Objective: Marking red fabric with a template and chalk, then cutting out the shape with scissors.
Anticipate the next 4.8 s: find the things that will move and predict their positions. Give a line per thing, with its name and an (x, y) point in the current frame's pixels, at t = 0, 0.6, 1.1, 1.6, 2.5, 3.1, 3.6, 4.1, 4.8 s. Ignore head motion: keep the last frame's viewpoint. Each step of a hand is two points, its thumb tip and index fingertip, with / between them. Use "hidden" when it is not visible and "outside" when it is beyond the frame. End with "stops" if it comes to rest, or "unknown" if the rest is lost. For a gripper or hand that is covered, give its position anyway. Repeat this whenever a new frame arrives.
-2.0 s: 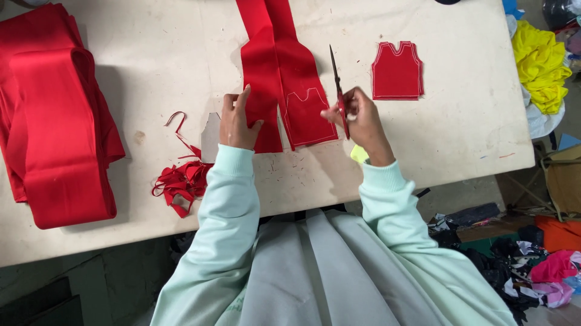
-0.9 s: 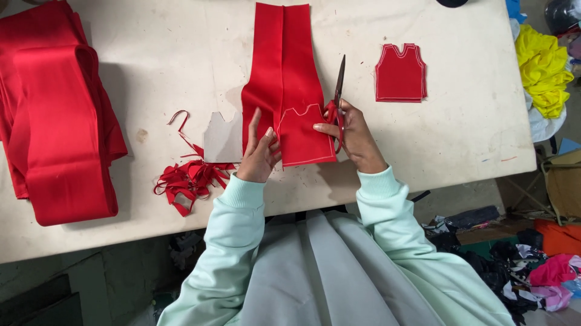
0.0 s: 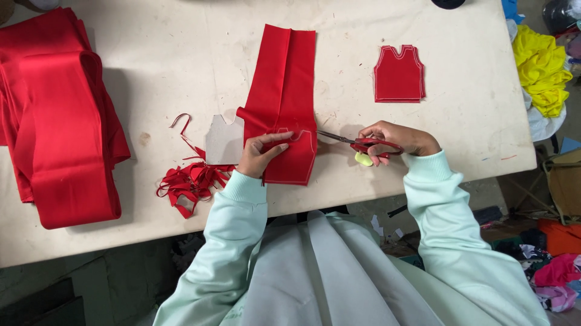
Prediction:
red-handled scissors: (360, 143) (353, 127) (349, 126) (349, 123) stops
left hand: (288, 146)/(292, 133) (287, 145)/(283, 98) (289, 143)/(282, 100) (292, 140)/(284, 98) (292, 136)/(282, 95) (294, 137)/(285, 96) (295, 137)/(286, 96) (299, 141)/(292, 99) (299, 141)/(292, 99)
right hand: (364, 156)/(360, 155) (363, 142)/(353, 136) (360, 142)/(354, 133) (359, 136)/(354, 132) stops

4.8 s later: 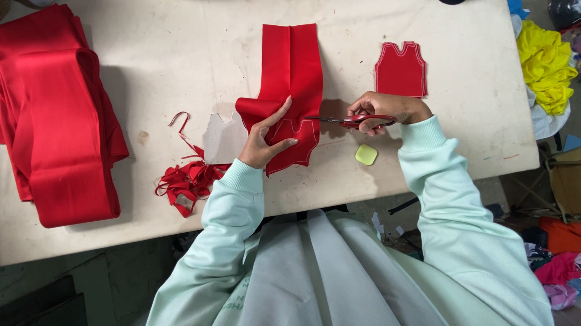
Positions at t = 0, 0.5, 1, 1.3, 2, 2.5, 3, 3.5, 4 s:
right hand: (357, 135)/(353, 130) (352, 135)/(351, 131) (354, 136)/(352, 132) (352, 136)/(348, 134) (349, 138)/(347, 134) (344, 136)/(345, 134) (348, 136)/(341, 137) (345, 135)/(346, 132) (343, 134)/(345, 131)

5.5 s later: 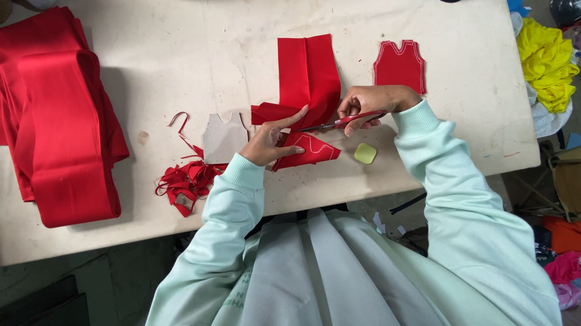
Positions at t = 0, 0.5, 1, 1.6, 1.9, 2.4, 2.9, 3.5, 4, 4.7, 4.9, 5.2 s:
red-handled scissors: (340, 123) (335, 123) (333, 124) (341, 86) (331, 96) (333, 93) (317, 137) (320, 156) stops
red fabric piece with chalk vest outline: (307, 150) (307, 148) (306, 149) (289, 137) (287, 123) (284, 116) (259, 96) (256, 93) (255, 91) (256, 88) stops
left hand: (305, 152)/(308, 106) (306, 150)/(311, 104) (303, 153)/(308, 100) (292, 132)/(274, 79) (270, 107)/(246, 75) (289, 125)/(288, 106) (270, 117)/(255, 89) (274, 120)/(255, 84) (273, 121)/(253, 84) (274, 120)/(253, 81) stops
right hand: (345, 139)/(351, 129) (340, 136)/(348, 131) (340, 139)/(346, 131) (329, 104)/(326, 101) (302, 124)/(315, 108) (300, 112)/(318, 98) (326, 164)/(305, 142) (322, 189)/(313, 160) (322, 187)/(313, 160) (330, 191)/(317, 159) (330, 191)/(319, 162) (330, 186)/(318, 162)

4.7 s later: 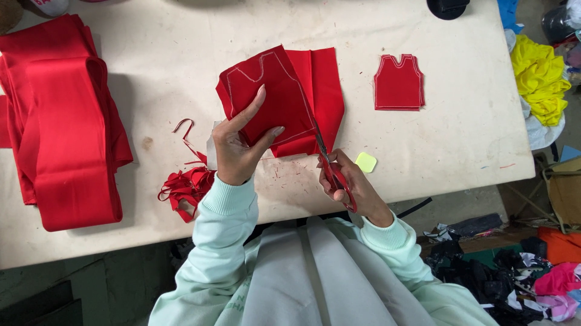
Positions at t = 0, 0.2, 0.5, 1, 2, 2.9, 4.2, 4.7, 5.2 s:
red fabric piece with chalk vest outline: (266, 98) (267, 98) (268, 97) (270, 108) (271, 100) (276, 102) (282, 107) (280, 105) (284, 109)
left hand: (282, 128)/(264, 91) (284, 129)/(266, 92) (284, 127)/(267, 89) (282, 122)/(270, 93) (284, 122)/(270, 89) (289, 126)/(277, 93) (295, 133)/(285, 99) (292, 130)/(280, 96) (296, 135)/(286, 100)
right hand: (335, 198)/(321, 167) (335, 198)/(323, 169) (336, 193)/(323, 170) (322, 185)/(317, 166) (323, 174)/(320, 168) (327, 173)/(318, 166) (331, 173)/(317, 165) (328, 169)/(317, 165) (329, 169)/(317, 163)

